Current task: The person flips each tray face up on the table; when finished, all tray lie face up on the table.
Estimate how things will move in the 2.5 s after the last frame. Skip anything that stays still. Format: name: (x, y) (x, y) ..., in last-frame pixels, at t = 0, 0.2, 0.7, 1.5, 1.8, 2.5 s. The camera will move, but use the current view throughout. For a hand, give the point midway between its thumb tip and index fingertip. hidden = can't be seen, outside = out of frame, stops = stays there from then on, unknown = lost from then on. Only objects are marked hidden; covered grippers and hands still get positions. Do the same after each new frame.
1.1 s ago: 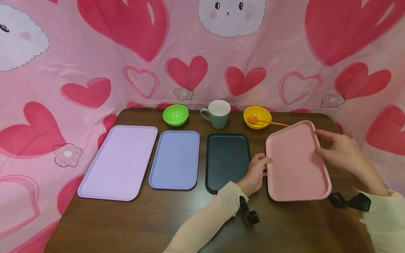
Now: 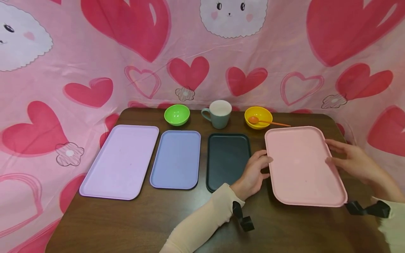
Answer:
pink tray: (304, 165) (304, 166) (298, 167) (293, 165) stops
left hand: (273, 156) (274, 156) (280, 162) (277, 158) (280, 158) (280, 160)
right hand: (327, 151) (327, 154) (320, 157) (312, 156) (312, 156) (316, 153)

